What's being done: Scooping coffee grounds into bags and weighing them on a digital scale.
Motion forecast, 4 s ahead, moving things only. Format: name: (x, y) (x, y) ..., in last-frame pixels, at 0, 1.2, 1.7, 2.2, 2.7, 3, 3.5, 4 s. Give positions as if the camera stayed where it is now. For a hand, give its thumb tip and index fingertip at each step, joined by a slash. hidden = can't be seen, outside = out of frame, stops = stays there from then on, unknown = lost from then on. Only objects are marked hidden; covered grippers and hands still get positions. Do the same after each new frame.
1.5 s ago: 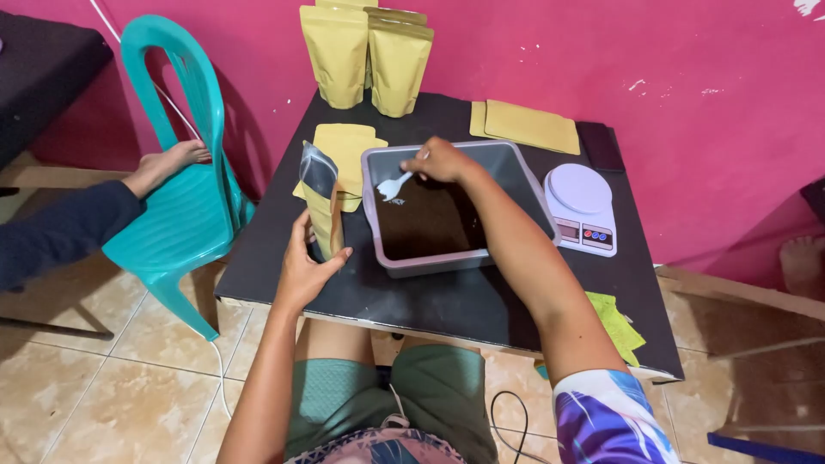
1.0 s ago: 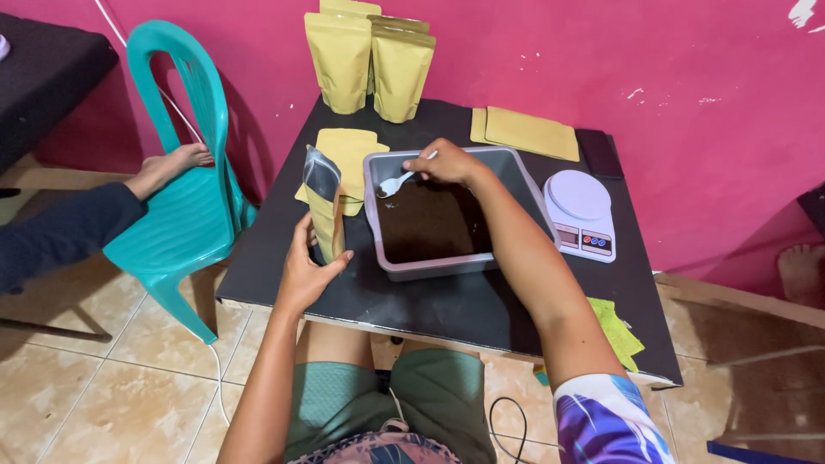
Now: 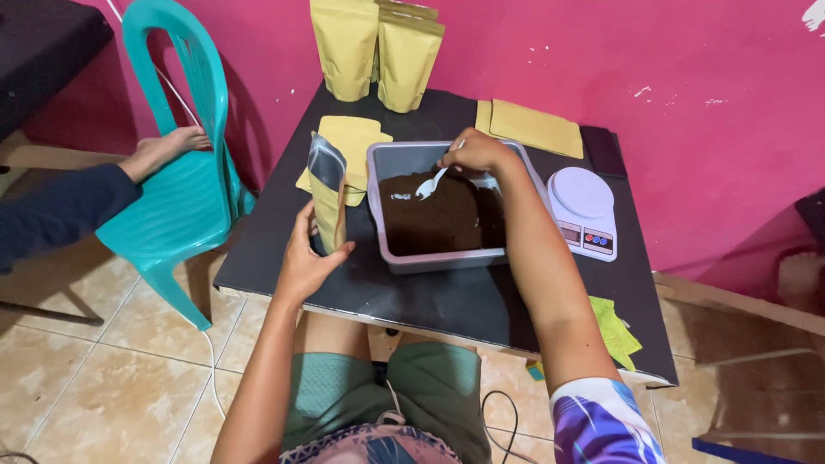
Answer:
white plastic spoon: (438, 175) (435, 185) (424, 181) (458, 166) (411, 173) (438, 166) (494, 158) (464, 163)
open yellow-brown stand-up pouch: (327, 196) (329, 196) (331, 198) (324, 196) (321, 193) (357, 190) (390, 197) (392, 199)
left hand: (357, 249)/(319, 200) (359, 248)/(320, 199) (361, 251)/(322, 201) (352, 251)/(315, 199) (357, 241)/(290, 163) (387, 213)/(352, 136) (420, 229)/(396, 146) (422, 231)/(399, 148)
right hand: (442, 166)/(455, 171) (440, 180)/(451, 177) (429, 177)/(442, 178) (451, 159)/(463, 172) (412, 162)/(429, 183) (450, 150)/(462, 178) (511, 140)/(520, 170) (482, 141)/(493, 175)

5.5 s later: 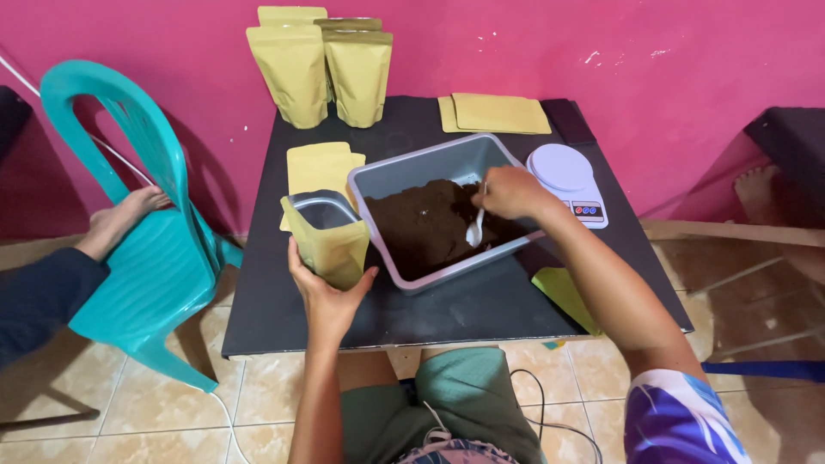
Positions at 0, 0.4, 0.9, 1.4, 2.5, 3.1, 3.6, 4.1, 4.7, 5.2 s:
white plastic spoon: (480, 218) (424, 210) (450, 183) (437, 211) (462, 224) (439, 188) (418, 206) (423, 208) (455, 204) (413, 202)
right hand: (473, 202)/(487, 209) (428, 195)/(438, 214) (444, 183)/(455, 189) (436, 199)/(442, 208) (463, 208)/(472, 222) (438, 179)/(451, 191) (428, 197)/(438, 210) (428, 197)/(436, 204) (449, 189)/(462, 196) (418, 194)/(427, 207)

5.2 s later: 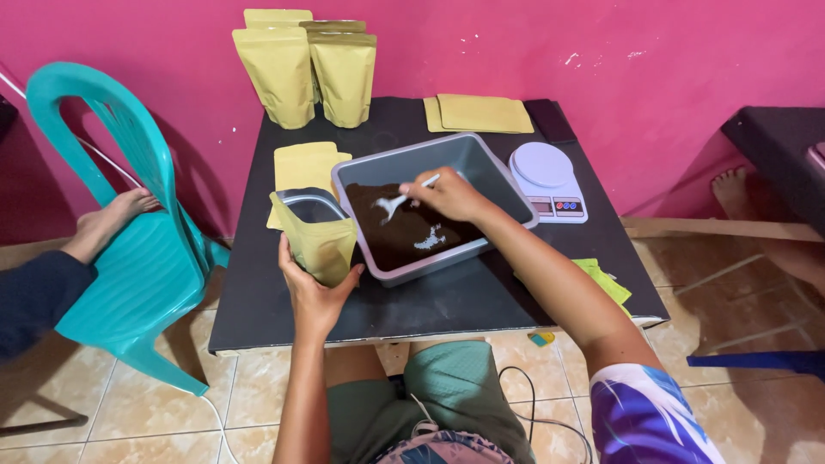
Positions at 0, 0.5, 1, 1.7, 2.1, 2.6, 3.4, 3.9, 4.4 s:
white plastic spoon: (401, 200) (410, 197) (403, 194) (423, 188) (409, 208) (404, 204) (420, 204) (376, 201) (399, 245)
right hand: (406, 191)/(415, 205) (410, 188)/(423, 201) (408, 190)/(418, 203) (426, 178)/(436, 189) (407, 204)/(422, 218) (408, 191)/(422, 208) (419, 187)/(433, 196) (374, 183)/(382, 182) (398, 242)/(413, 243)

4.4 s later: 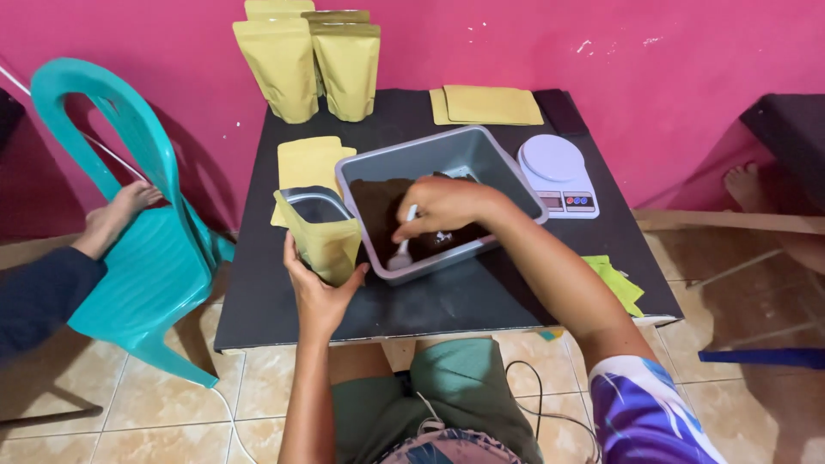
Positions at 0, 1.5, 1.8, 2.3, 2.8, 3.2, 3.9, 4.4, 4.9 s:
white plastic spoon: (405, 242) (391, 182) (395, 204) (385, 190) (355, 187) (393, 185) (396, 227) (396, 237) (434, 198)
right hand: (404, 239)/(419, 240) (391, 163)/(400, 156) (390, 195)/(398, 188) (384, 171)/(397, 164) (342, 175)/(352, 171) (391, 162)/(400, 160) (392, 216)/(402, 215) (393, 231)/(409, 231) (437, 185)/(447, 186)

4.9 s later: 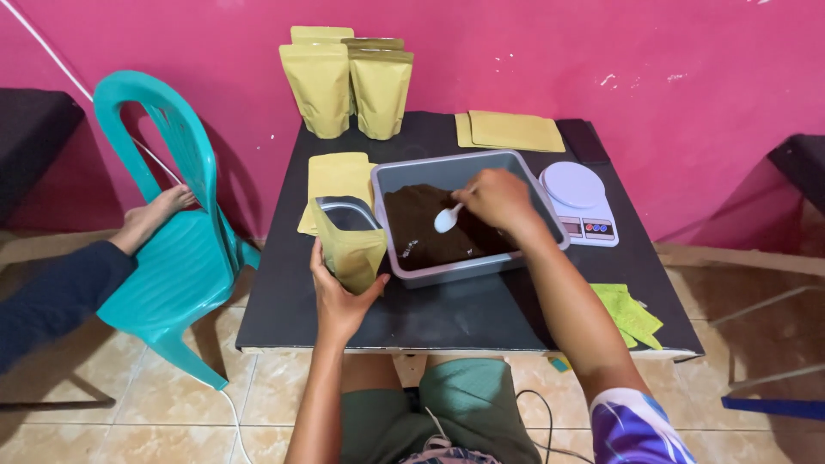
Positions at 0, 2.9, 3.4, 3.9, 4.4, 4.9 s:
white plastic spoon: (455, 210) (475, 201) (462, 218) (450, 219) (480, 181) (455, 191)
open yellow-brown stand-up pouch: (351, 246) (358, 246) (358, 246) (377, 233) (400, 237) (401, 240)
right hand: (459, 198)/(468, 199) (474, 186)/(490, 203) (456, 210)/(468, 228) (460, 203)/(457, 226) (506, 157)/(498, 182) (481, 165)/(476, 193)

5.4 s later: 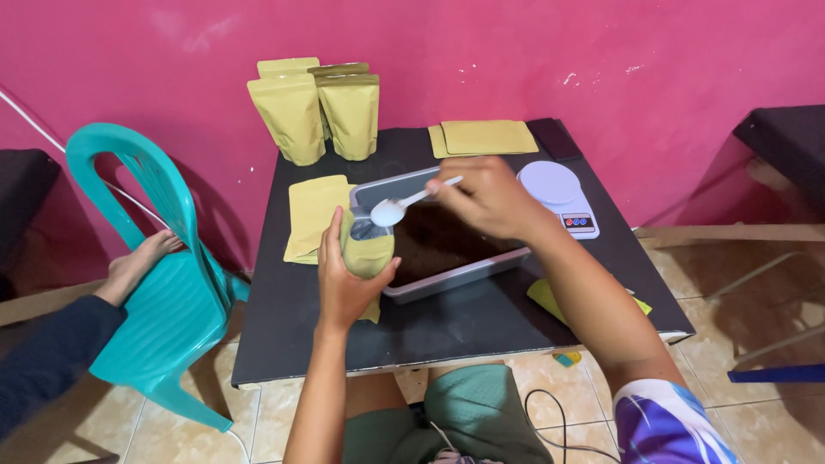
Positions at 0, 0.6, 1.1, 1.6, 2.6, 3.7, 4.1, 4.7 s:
white plastic spoon: (410, 201) (446, 228) (434, 237) (421, 228) (378, 196) stops
open yellow-brown stand-up pouch: (366, 253) (323, 265) (322, 271) (325, 270) (349, 275) (428, 277) (430, 277) (432, 270)
grey plastic tub of coffee grounds: (445, 231) (445, 231) (442, 226) (428, 212) (419, 202) stops
left hand: (400, 262)/(340, 205) (363, 292)/(289, 258) (370, 301)/(293, 268) (377, 302)/(299, 270) (399, 305)/(323, 281) (397, 307)/(399, 293) (397, 301)/(401, 297) (417, 331)/(398, 285)
right hand: (435, 185)/(441, 202) (452, 213)/(455, 232) (445, 227)/(451, 229) (432, 225)/(440, 227) (440, 225)/(458, 228) (454, 309)/(455, 289) (456, 298)/(452, 295) (477, 270)/(480, 239)

